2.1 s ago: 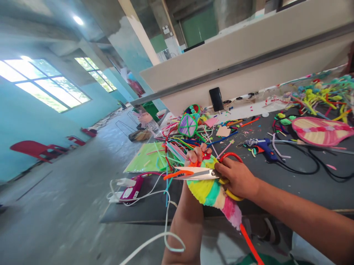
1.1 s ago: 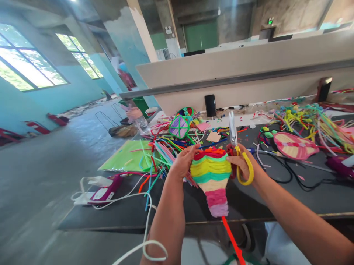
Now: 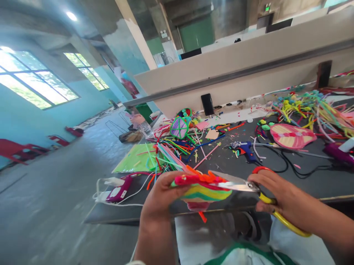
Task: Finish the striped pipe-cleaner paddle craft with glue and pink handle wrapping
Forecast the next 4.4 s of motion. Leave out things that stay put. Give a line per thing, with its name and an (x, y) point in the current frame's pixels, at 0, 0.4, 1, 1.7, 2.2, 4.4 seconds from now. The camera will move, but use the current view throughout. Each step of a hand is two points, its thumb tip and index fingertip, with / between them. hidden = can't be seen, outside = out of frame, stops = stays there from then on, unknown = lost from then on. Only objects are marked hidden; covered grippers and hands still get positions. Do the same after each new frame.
striped pipe-cleaner paddle: (200, 193) (203, 217) (203, 223) (203, 231) (197, 234) (190, 200)
scissors with red and yellow handles: (253, 188) (253, 206) (252, 215) (253, 214) (251, 223) (232, 175)
left hand: (188, 187)/(189, 177) (197, 225)/(207, 213) unknown
right hand: (255, 202)/(248, 184) (260, 222)/(250, 201) (254, 232)/(252, 215) (258, 218)/(250, 211) (260, 226)/(251, 220) (233, 179)/(229, 167)

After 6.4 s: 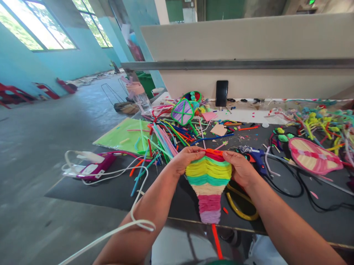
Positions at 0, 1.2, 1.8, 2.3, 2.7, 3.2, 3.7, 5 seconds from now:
striped pipe-cleaner paddle: (209, 182) (208, 186) (209, 184) (213, 179) (212, 180) (212, 185) (213, 181) (216, 165)
left hand: (206, 154)/(206, 152) (214, 159)/(215, 156) (213, 155)/(214, 156) unknown
right hand: (222, 154)/(216, 153) (221, 153)/(216, 158) (222, 153)/(217, 158) (229, 149)/(223, 155) (227, 150)/(223, 156) (225, 153)/(227, 164) (227, 150)/(223, 157) unknown

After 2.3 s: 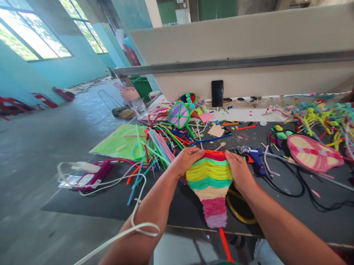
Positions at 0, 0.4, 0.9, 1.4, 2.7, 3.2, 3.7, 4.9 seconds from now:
striped pipe-cleaner paddle: (210, 184) (209, 185) (209, 190) (211, 185) (212, 169) (211, 168) (213, 178) (214, 157)
right hand: (225, 152)/(220, 158) (224, 152)/(220, 159) (221, 155)/(224, 166) (223, 152)/(220, 160) unknown

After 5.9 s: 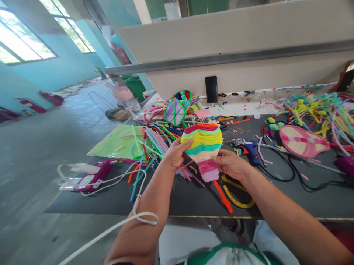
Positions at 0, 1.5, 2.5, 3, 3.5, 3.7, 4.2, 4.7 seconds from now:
striped pipe-cleaner paddle: (204, 149) (217, 133) (201, 138) (202, 140) (207, 141) (207, 142) (207, 142) (209, 146)
left hand: (194, 141)/(197, 135) (183, 136)/(185, 130) (179, 132)/(183, 130) (183, 134)/(186, 134) (185, 135)/(189, 132) (187, 135)/(190, 134) (186, 135)/(189, 135) (191, 137)/(193, 133)
right hand: (212, 158)/(207, 152) (220, 151)/(214, 144) (212, 159)/(204, 160) (207, 164)/(205, 168) (212, 157)/(205, 157) (211, 159)/(204, 159) (222, 142)/(211, 143) (213, 156)/(209, 151)

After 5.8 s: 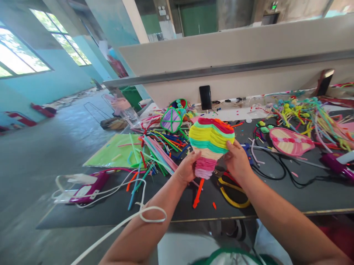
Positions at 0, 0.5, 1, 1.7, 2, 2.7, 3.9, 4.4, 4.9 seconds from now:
striped pipe-cleaner paddle: (210, 145) (211, 148) (211, 147) (200, 164) (201, 168) (201, 170) (204, 168) (201, 173) (203, 178)
left hand: (202, 150)/(210, 146) (204, 152)/(205, 147) (205, 153)/(208, 147) (181, 141)/(188, 136) (192, 149)/(193, 144) (193, 148)/(195, 148) (188, 142)/(193, 141) (195, 151)/(195, 146) (199, 153)/(199, 154)
right hand: (225, 142)/(223, 133) (226, 141)/(225, 134) (226, 141)/(225, 134) (214, 153)/(210, 145) (213, 156)/(209, 147) (212, 155)/(208, 149) (214, 153)/(210, 146) (210, 156)/(206, 150) (207, 151)/(206, 150)

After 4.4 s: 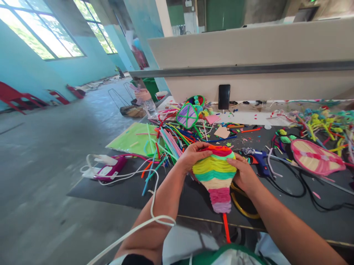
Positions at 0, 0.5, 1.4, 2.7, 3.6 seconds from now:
striped pipe-cleaner paddle: (216, 175) (217, 181) (221, 159) (204, 169) (211, 176)
blue hot glue gun: (259, 159) (259, 159) (259, 159) hidden (281, 177)
left hand: (212, 152)/(212, 146) (216, 155)/(215, 155) unknown

